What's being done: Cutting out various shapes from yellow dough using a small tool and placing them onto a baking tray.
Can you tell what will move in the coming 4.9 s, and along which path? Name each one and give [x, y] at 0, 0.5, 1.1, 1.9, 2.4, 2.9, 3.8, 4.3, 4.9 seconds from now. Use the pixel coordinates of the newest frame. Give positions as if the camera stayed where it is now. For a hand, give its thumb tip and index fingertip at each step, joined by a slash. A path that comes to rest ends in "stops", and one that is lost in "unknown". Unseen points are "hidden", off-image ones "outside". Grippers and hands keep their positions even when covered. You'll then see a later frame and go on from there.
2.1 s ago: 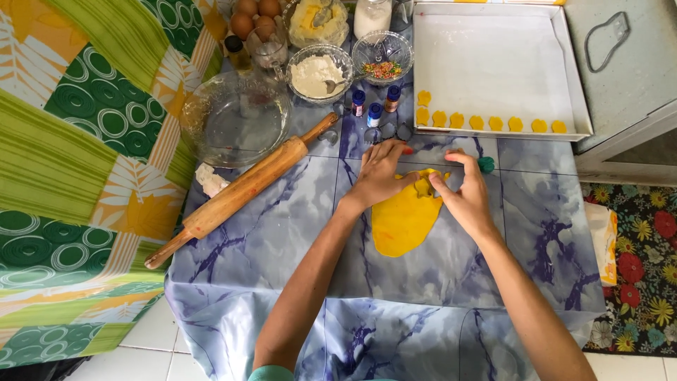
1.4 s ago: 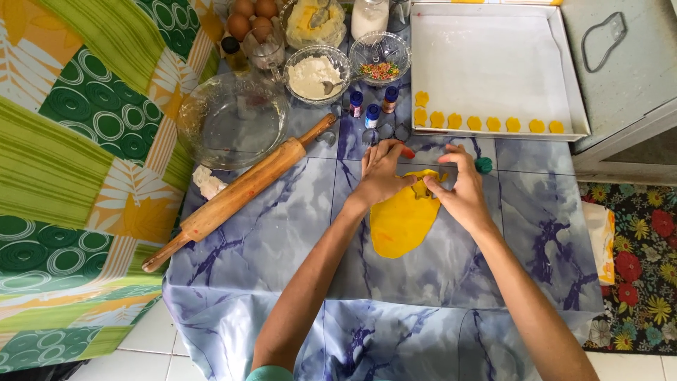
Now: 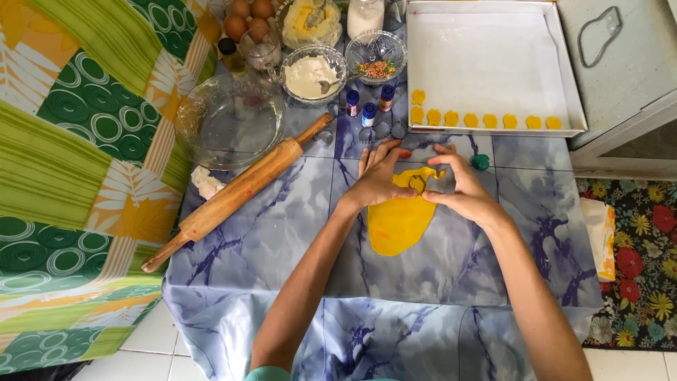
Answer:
left hand: [420, 198]/[410, 157] [413, 176]/[406, 158] [413, 177]/[412, 158] [410, 173]/[412, 167] [410, 174]/[412, 171] [411, 174]/[413, 173] [414, 178]/[415, 177] [424, 185]/[424, 176] [421, 181]/[422, 174]
right hand: [418, 198]/[426, 162] [421, 174]/[433, 158] [417, 177]/[428, 161] [423, 171]/[423, 166] [425, 172]/[424, 167] [426, 174]/[427, 167] [432, 176]/[431, 163] [432, 175]/[433, 160] [428, 200]/[429, 181]

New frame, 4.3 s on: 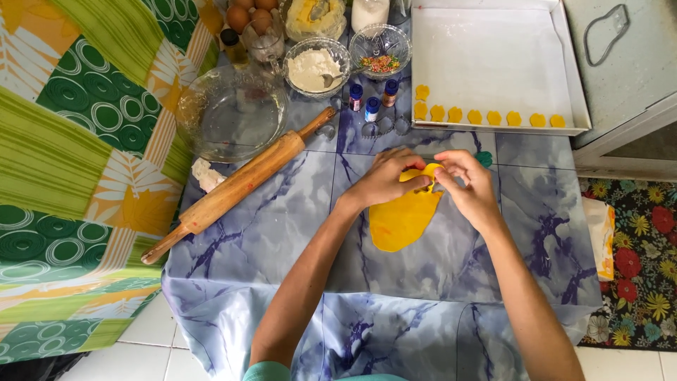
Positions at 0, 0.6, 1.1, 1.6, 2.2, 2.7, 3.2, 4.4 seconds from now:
small metal flower cutter: [421, 186] [421, 186] [421, 186] [421, 186] [421, 186] [424, 188] [424, 186] [447, 170]
left hand: [427, 181]/[426, 172] [424, 177]/[425, 170] [419, 192]/[420, 170] [419, 191]/[422, 167] [425, 185]/[435, 172] [409, 193]/[419, 190] [405, 191]/[418, 191] [416, 175]/[420, 173]
right hand: [435, 171]/[436, 156] [430, 196]/[432, 177] [432, 194]/[432, 172] [434, 196]/[430, 169] [439, 186]/[435, 167] [430, 182]/[423, 162] [426, 183]/[421, 172] [451, 162]/[450, 160]

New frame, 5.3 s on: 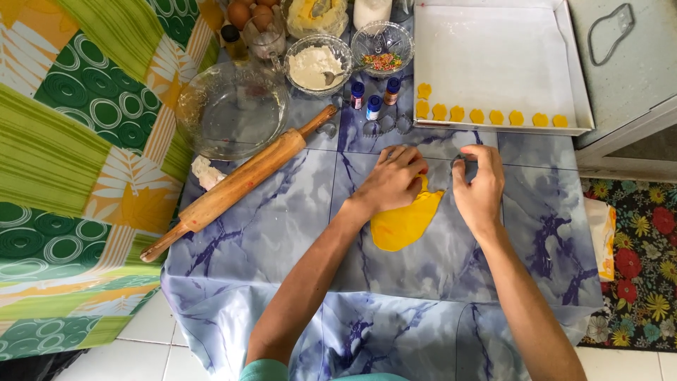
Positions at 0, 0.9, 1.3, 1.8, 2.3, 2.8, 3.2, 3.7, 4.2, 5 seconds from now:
yellow dough flower cutout: hidden hidden hidden [419, 185] [420, 182] [423, 181] [425, 175] [427, 175] [451, 138] [440, 92]
left hand: [420, 178]/[422, 175] [420, 173]/[423, 171] [422, 175]/[430, 169] [423, 171]/[432, 158] [427, 164]/[432, 154] [425, 167]/[428, 156] [421, 172]/[431, 150] [420, 143]/[431, 140] [394, 129]/[397, 117] [396, 132]/[396, 116]
right hand: [460, 161]/[462, 151] [453, 161]/[454, 152] [449, 159]/[447, 156] [419, 187]/[430, 156] [419, 187]/[431, 152] [418, 186]/[430, 153] [420, 183]/[433, 152] [420, 180]/[425, 171] [443, 144]/[452, 135] [439, 95]/[441, 86]

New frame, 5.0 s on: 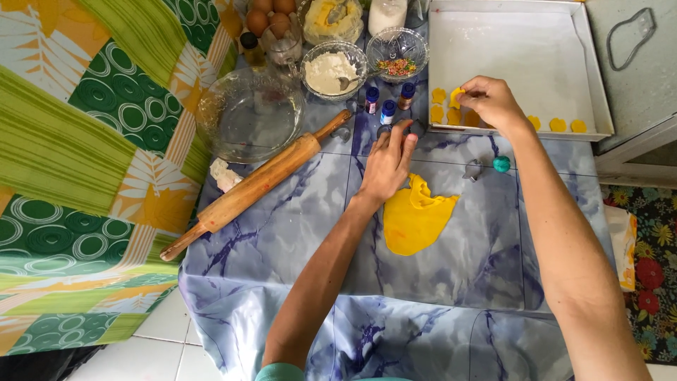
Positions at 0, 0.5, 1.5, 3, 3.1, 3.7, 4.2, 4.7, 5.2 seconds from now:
left hand: [411, 137]/[412, 122] [412, 137]/[414, 122] [413, 140]/[414, 122] [415, 201]/[424, 193] [414, 200]/[424, 193] [419, 192]/[425, 194] [432, 186]/[432, 181] [433, 188]/[449, 157] [431, 180]/[446, 157]
right hand: [455, 100]/[457, 92] [455, 99]/[457, 92] [465, 99]/[459, 86] [484, 142]/[479, 142] [482, 142]/[477, 142] [473, 146]/[468, 147] stops

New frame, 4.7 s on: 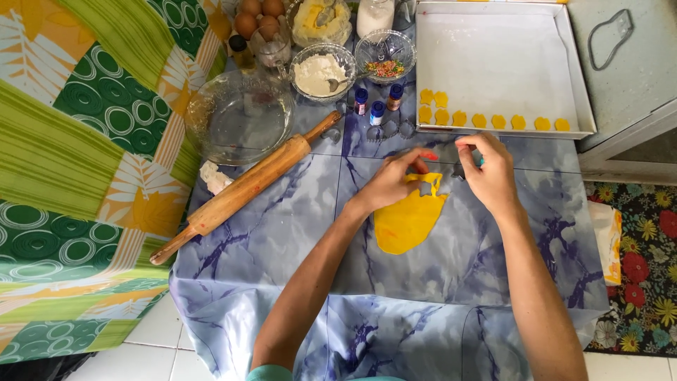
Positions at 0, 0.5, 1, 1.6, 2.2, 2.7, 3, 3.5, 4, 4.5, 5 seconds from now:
small metal flower cutter: [460, 170] [460, 170] [460, 170] [462, 168] [456, 159] [411, 186] stops
left hand: [422, 187]/[436, 155] [420, 178]/[433, 155] [424, 173]/[431, 152] [426, 176]/[431, 153] [404, 149]/[410, 138] [400, 145]/[405, 135] [401, 145]/[405, 135] [402, 145]/[405, 135] [401, 145]/[406, 135] [408, 170]/[403, 149] [409, 184]/[404, 149]
right hand: [459, 144]/[455, 145] [459, 146]/[454, 146] [459, 147]/[453, 147] [471, 171]/[464, 147] [450, 174]/[458, 144] [409, 200]/[413, 164] [406, 200]/[410, 166] [406, 199]/[410, 165] [406, 201]/[409, 165] [431, 170]/[441, 145] [418, 187]/[434, 154]

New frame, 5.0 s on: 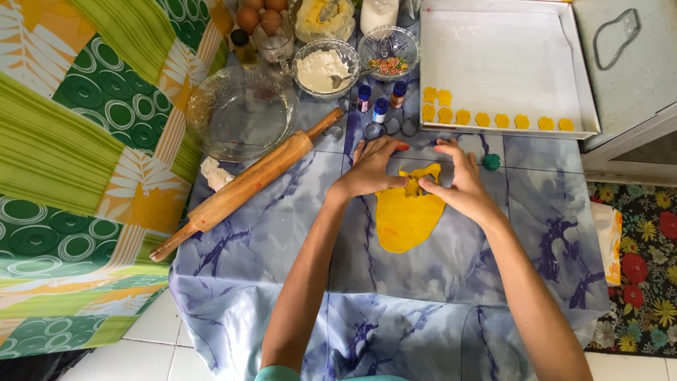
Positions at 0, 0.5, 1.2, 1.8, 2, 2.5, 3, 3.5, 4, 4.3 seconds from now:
left hand: [412, 182]/[407, 147] [412, 186]/[406, 149] [411, 186]/[407, 151] [414, 176]/[406, 147] [413, 177]/[408, 148] [404, 167]/[412, 163] [404, 181]/[407, 172] [399, 174]/[401, 170] [407, 167]/[411, 160] [417, 194]/[415, 171]
right hand: [421, 185]/[437, 152] [417, 184]/[432, 152] [417, 183]/[430, 155] [412, 176]/[432, 147] [411, 177]/[430, 149] [415, 173]/[415, 161] [418, 178]/[416, 171] [419, 175]/[415, 173] [425, 173]/[423, 170] [436, 168]/[433, 165]

